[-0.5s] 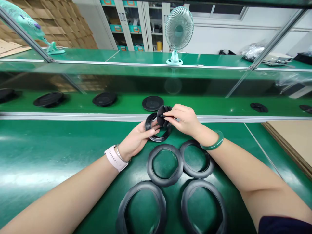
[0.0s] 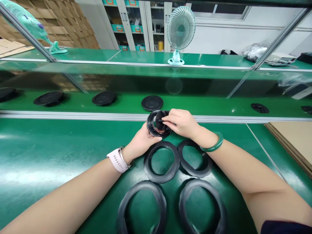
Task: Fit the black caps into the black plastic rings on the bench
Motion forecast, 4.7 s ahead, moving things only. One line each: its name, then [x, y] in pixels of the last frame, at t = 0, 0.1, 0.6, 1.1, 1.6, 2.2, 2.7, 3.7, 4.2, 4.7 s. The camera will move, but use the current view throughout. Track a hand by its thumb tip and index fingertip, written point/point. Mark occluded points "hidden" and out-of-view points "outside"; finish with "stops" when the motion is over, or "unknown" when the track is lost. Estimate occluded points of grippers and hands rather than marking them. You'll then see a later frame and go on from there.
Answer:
black plastic ring: [159, 124] [161, 125] [161, 125] [161, 125] [162, 126] [160, 125] [162, 127] [170, 111] [188, 100] [185, 99]
black round cap: [161, 121] [161, 122] [162, 125] [162, 125] [162, 126] [160, 125] [162, 127] [170, 111] [188, 100] [185, 99]
black plastic ring: [161, 162] [161, 162] [161, 162] [161, 162] [161, 162] [161, 162] [161, 162] [161, 162] [151, 164] [157, 139]
left hand: [164, 137]/[160, 121] [164, 138]/[160, 123] [162, 138]/[157, 122] [162, 139]/[157, 123] [162, 139]/[157, 123] [162, 138]/[156, 122] [163, 139]/[157, 120] [157, 126]/[152, 118] [150, 149]/[148, 154] [144, 147]/[149, 146]
right hand: [164, 121]/[163, 121] [164, 123]/[162, 123] [162, 127]/[162, 128] [162, 127]/[161, 127] [162, 128]/[161, 127] [161, 124]/[158, 120] [163, 117]/[164, 115] [171, 113]/[174, 105] [183, 108]/[184, 100] [219, 99]/[220, 93]

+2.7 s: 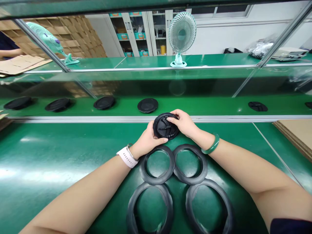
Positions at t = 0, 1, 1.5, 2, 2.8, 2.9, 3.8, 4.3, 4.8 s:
black plastic ring: [166, 127] [174, 112] [190, 102] [178, 99] stops
black round cap: [166, 127] [174, 112] [190, 102] [178, 99] stops
black plastic ring: [157, 165] [157, 165] [157, 163] [160, 140] [167, 129] [167, 129] [162, 125] stops
black round cap: [258, 106] [258, 106] [258, 106] [258, 106] [229, 105] [228, 105] [165, 122] [164, 125] [164, 126]
left hand: [167, 139]/[161, 121] [162, 127]/[156, 119] [155, 149]/[154, 153] [150, 147]/[155, 146] [166, 141]/[161, 132] [166, 141]/[160, 132] [166, 137]/[160, 124] stops
right hand: [167, 118]/[168, 116] [174, 114]/[177, 106] [186, 109]/[187, 101] [223, 99]/[224, 92] [227, 106]/[226, 104] [224, 106]/[224, 104] [166, 121]/[166, 122] [165, 128]/[165, 128] [165, 127]/[165, 128]

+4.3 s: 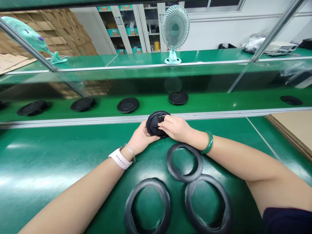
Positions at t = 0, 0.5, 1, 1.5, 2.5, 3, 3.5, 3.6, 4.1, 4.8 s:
black plastic ring: [159, 125] [159, 124] [160, 125] [159, 123] [158, 125] [157, 126] [208, 95] [206, 95] stops
black round cap: [159, 124] [159, 124] [160, 125] [159, 122] [158, 125] [157, 126] [209, 95] [206, 95] [206, 97] [204, 97]
black plastic ring: [185, 162] [185, 162] [185, 162] [185, 162] [185, 162] [185, 162] [183, 159] [181, 146] [165, 125] [165, 126]
left hand: [162, 138]/[155, 121] [162, 137]/[156, 122] [162, 138]/[155, 123] [161, 136]/[153, 121] [155, 126]/[152, 120] [156, 126]/[151, 120] [163, 159]/[177, 160] [166, 153]/[171, 153] [156, 125]/[158, 128] [156, 127]/[161, 127]
right hand: [161, 126]/[160, 127] [161, 126]/[161, 127] [161, 125]/[156, 122] [164, 116]/[163, 111] [158, 130]/[160, 117] [157, 128]/[159, 119] [190, 101]/[196, 94] [187, 102]/[192, 94] [189, 102]/[190, 95] [190, 103]/[190, 97]

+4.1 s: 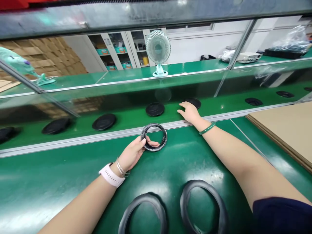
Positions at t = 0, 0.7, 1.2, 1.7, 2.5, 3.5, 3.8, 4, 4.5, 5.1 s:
black plastic ring: [193, 104] [191, 104] [180, 105] stops
black round cap: [193, 104] [191, 104] [180, 105] stops
black plastic ring: [154, 137] [154, 138] [152, 150] [154, 139] [155, 137] [160, 143] [159, 143] [158, 143] [156, 141] [154, 139]
black round cap: [253, 101] [253, 101] [253, 101] [253, 101] hidden [216, 99] [217, 103] [215, 104] [150, 131] [152, 140]
left hand: [147, 138]/[150, 140] [147, 139]/[153, 139] [144, 138]/[150, 147] [144, 136]/[148, 133] [152, 147]/[151, 138] [156, 154]/[155, 144] [157, 156]/[154, 146] [158, 157]/[155, 148] [157, 155]/[155, 149] [159, 152]/[151, 138]
right hand: [178, 110]/[179, 104] [179, 111]/[179, 106] [200, 100]/[202, 93] [229, 99]/[235, 98] unknown

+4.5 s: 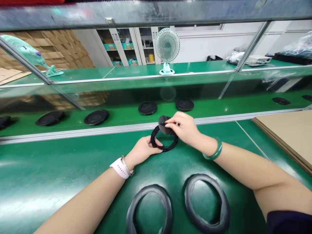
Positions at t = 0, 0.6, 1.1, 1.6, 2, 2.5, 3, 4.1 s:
black plastic ring: [164, 137] [162, 135] [162, 135] [163, 135] [163, 135] [162, 134] [162, 136] [206, 100]
black round cap: [166, 125] [163, 135] [163, 135] [163, 135] [164, 135] [163, 134] [163, 136] [206, 100]
left hand: [163, 151]/[160, 145] [165, 148]/[157, 135] [164, 149]/[157, 135] [165, 149]/[157, 136] [165, 150]/[157, 137] [165, 149]/[157, 136] [163, 146]/[156, 131] [157, 134]/[155, 129]
right hand: [168, 121]/[167, 124] [163, 137]/[162, 136] [163, 137]/[162, 137] [164, 138]/[162, 136] [164, 138]/[158, 130] [163, 136]/[160, 132] [164, 130]/[166, 127] [199, 107]/[200, 99]

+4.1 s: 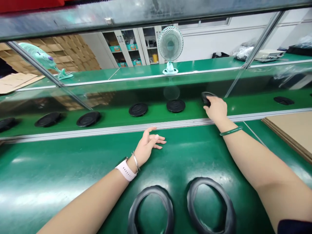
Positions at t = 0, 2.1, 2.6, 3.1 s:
black plastic ring: [210, 99] hidden hidden [203, 107]
black round cap: [210, 99] hidden hidden [203, 107]

